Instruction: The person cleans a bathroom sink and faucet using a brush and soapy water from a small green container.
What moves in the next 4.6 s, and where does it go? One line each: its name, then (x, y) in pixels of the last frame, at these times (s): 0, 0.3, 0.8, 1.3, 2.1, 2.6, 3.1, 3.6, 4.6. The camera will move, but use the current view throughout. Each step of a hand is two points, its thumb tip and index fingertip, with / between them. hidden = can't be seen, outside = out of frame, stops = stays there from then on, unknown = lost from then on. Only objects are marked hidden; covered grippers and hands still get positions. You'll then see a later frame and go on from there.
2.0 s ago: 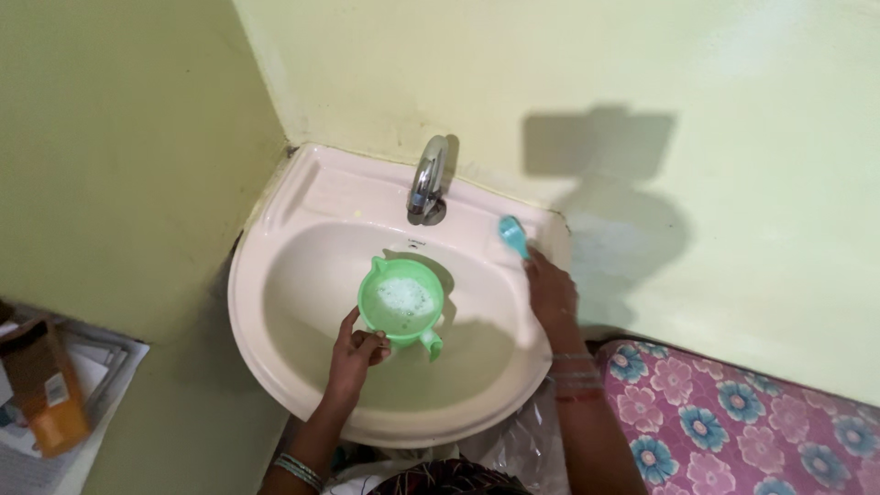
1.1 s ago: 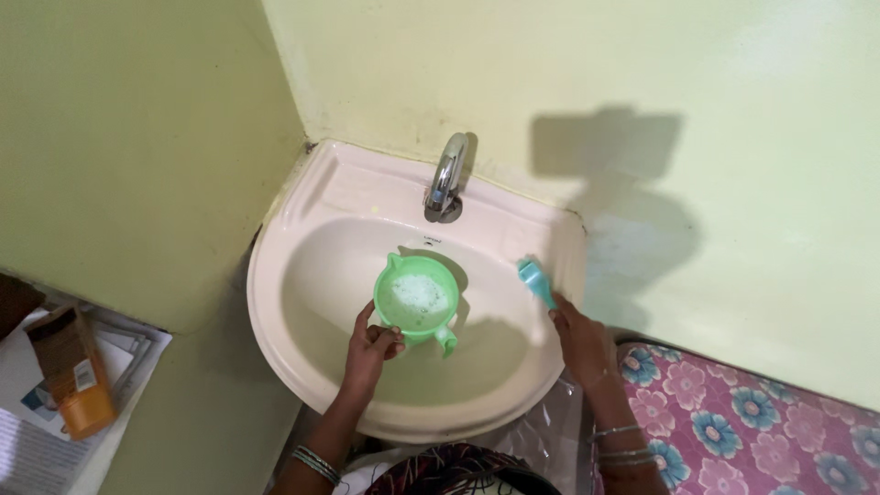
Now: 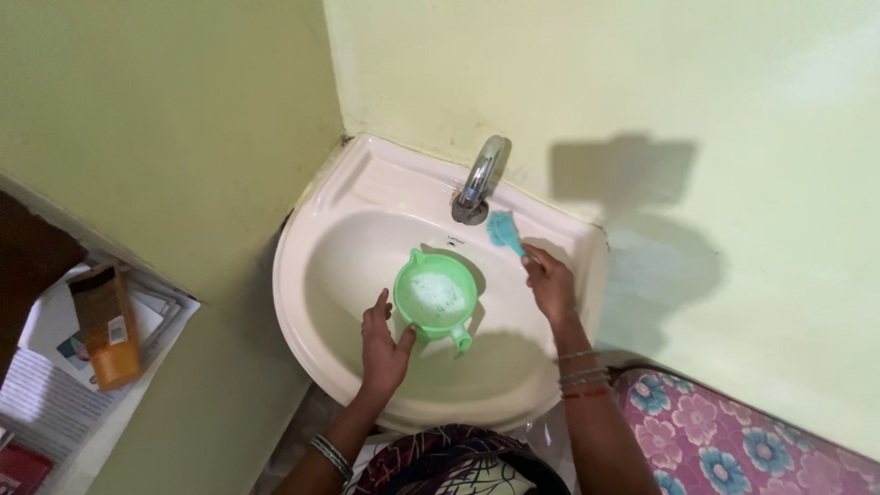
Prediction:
turquoise scrub brush: (514, 243) (495, 248) (513, 196) (509, 195) (503, 230) (497, 248) (510, 218) (511, 192) (534, 150)
left hand: (413, 328)/(383, 290) (409, 329)/(380, 292) (459, 261)/(440, 197) (466, 260)/(464, 193) (461, 259)/(462, 195) (458, 259)/(461, 197) (460, 261)/(462, 199) stops
right hand: (520, 258)/(520, 244) (512, 259)/(508, 244) (515, 221)/(515, 201) (512, 224)/(514, 203) (513, 252)/(512, 233) (507, 264)/(508, 243) (510, 244)/(515, 218) (518, 220)/(525, 195) (560, 172)/(550, 156)

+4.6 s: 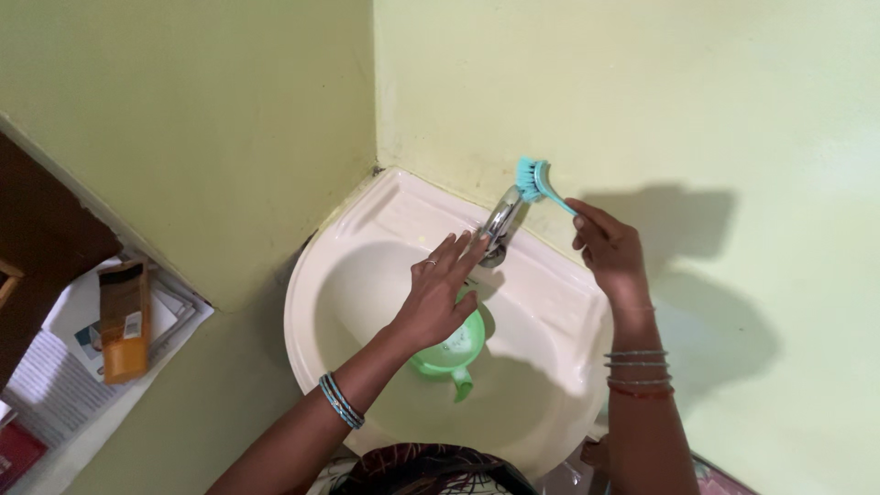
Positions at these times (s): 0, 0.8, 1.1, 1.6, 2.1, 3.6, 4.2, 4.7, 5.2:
turquoise scrub brush: (554, 197) (504, 293) (467, 330) (486, 271) (530, 233) (529, 242) (535, 253) (517, 274) (470, 326)
left hand: (473, 298)/(482, 236) (454, 309)/(453, 247) (433, 318)/(428, 263) (417, 301)/(402, 254) (422, 299)/(409, 249) (442, 314)/(432, 264) (436, 319)/(427, 272) (450, 337)/(444, 293) (417, 307)/(413, 285)
right hand: (577, 219)/(568, 204) (524, 311)/(520, 300) (478, 334)/(477, 332) (504, 295)/(499, 272) (547, 262)/(551, 236) (538, 272)/(543, 243) (552, 277)/(557, 258) (525, 303)/(529, 286) (489, 337)/(485, 324)

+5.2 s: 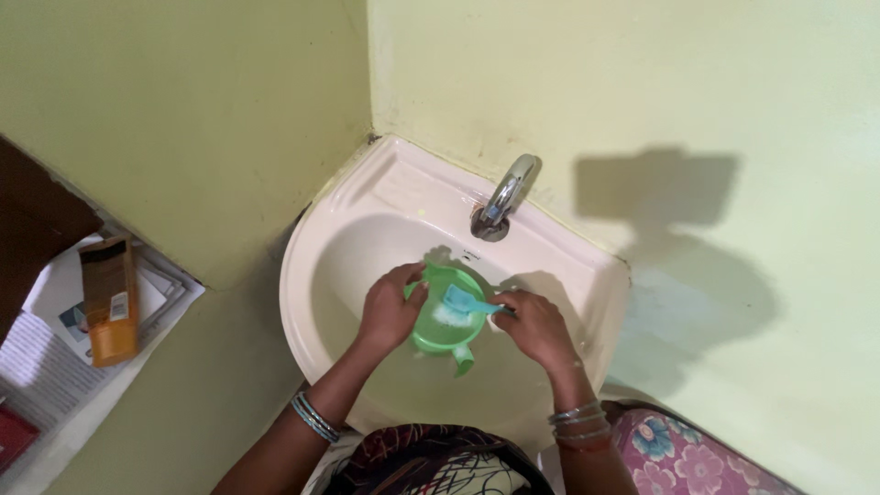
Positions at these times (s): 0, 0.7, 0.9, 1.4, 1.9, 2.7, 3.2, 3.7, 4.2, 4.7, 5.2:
turquoise scrub brush: (478, 305) (504, 244) (541, 209) (549, 220) (463, 272) (445, 242) (433, 223) (472, 188) (468, 192) (471, 187) (465, 196)
left hand: (424, 287)/(420, 263) (419, 274)/(420, 253) (433, 273)/(434, 250) (441, 282)/(442, 259) (476, 310)/(475, 299) (430, 325)/(428, 325) (395, 243)/(411, 224) (446, 208)/(462, 185) (436, 209)/(449, 194) (441, 208)/(454, 187) (439, 221)/(448, 200)
right hand: (498, 317)/(494, 304) (528, 283)/(523, 249) (571, 244)/(570, 216) (558, 252)/(562, 229) (466, 328)/(477, 286) (491, 315)/(493, 291) (515, 308)/(516, 289) (501, 303)/(501, 289) (525, 294)/(528, 279) stops

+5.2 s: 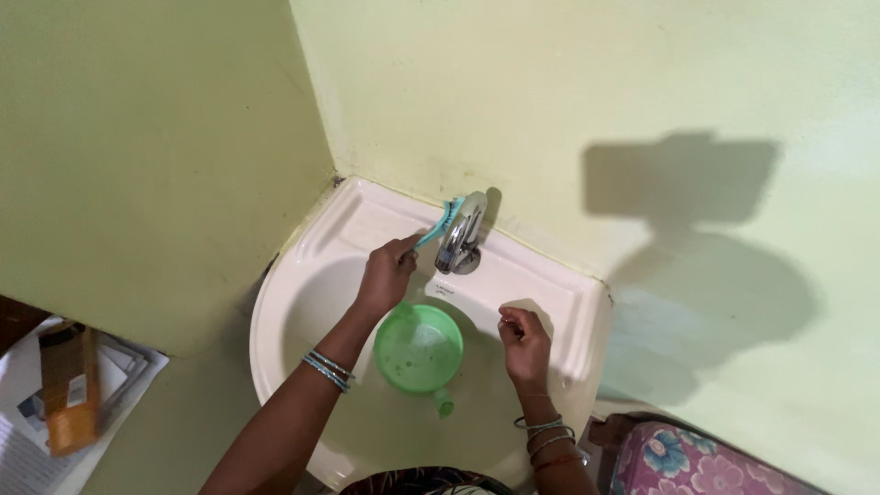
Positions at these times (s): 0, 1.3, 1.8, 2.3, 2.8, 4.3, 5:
turquoise scrub brush: (435, 231) (422, 263) (428, 257) (430, 289) (475, 321) (496, 273) (497, 282)
left hand: (411, 259)/(418, 237) (396, 288)/(407, 266) (404, 276)/(417, 260) (415, 316)/(420, 288) (460, 343)/(469, 320) (390, 403)/(387, 361) (390, 396)/(378, 351)
right hand: (503, 324)/(504, 310) (499, 326)/(498, 315) (499, 325)/(497, 315) (494, 332)/(493, 321) (472, 336)/(467, 333) (506, 297)/(505, 279) (507, 303)/(506, 283)

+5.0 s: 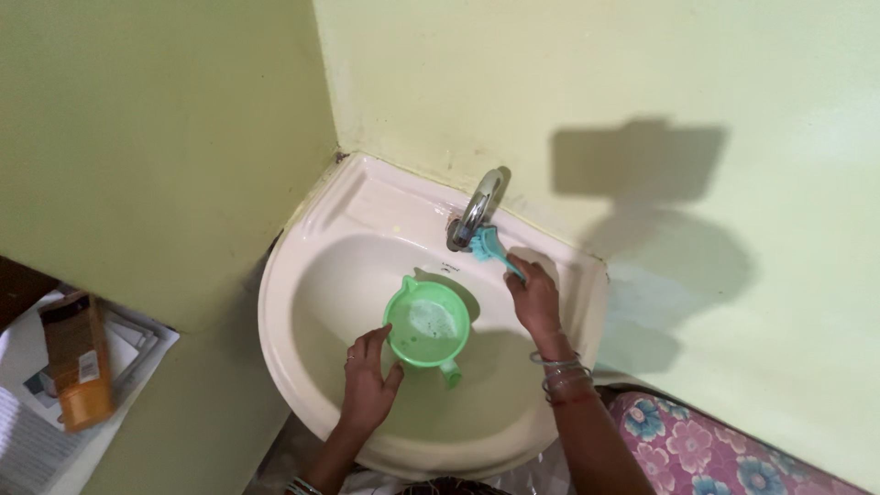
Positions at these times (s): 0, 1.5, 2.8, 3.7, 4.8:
turquoise scrub brush: (500, 257) (514, 268) (510, 257) (545, 240) (506, 223)
left hand: (398, 368)/(386, 325) (393, 364)/(382, 325) (394, 365)/(382, 325) (396, 364)/(381, 324) (450, 263)/(445, 209)
right hand: (509, 278)/(509, 258) (531, 289)/(537, 287) (531, 279)/(531, 275) (558, 258)/(559, 240) (520, 251)/(529, 234)

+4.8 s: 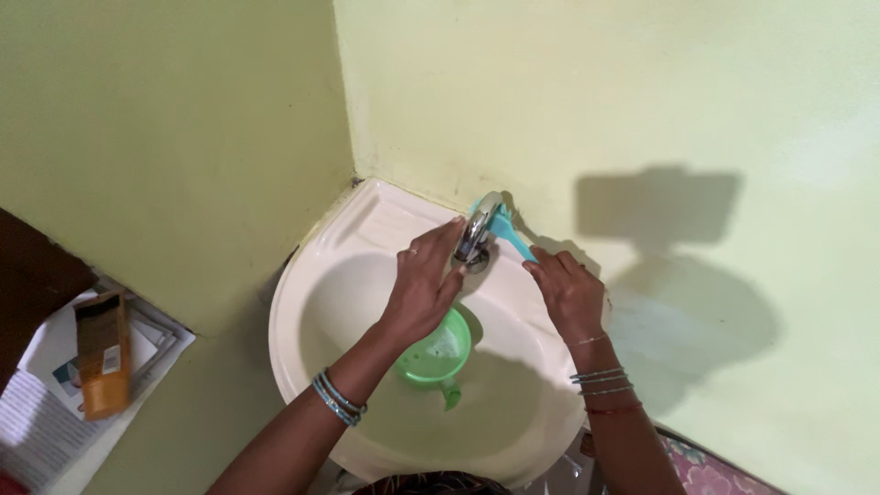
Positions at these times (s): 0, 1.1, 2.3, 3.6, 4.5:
turquoise scrub brush: (514, 239) (551, 242) (485, 275) (518, 254) (518, 248)
left hand: (459, 273)/(456, 221) (460, 292)/(462, 227) (458, 309)/(459, 237) (453, 313)/(456, 240) (457, 318)/(458, 241)
right hand: (527, 267)/(536, 251) (557, 279)/(560, 260) (512, 292)/(494, 279) (523, 285)/(532, 256) (533, 290)/(535, 263)

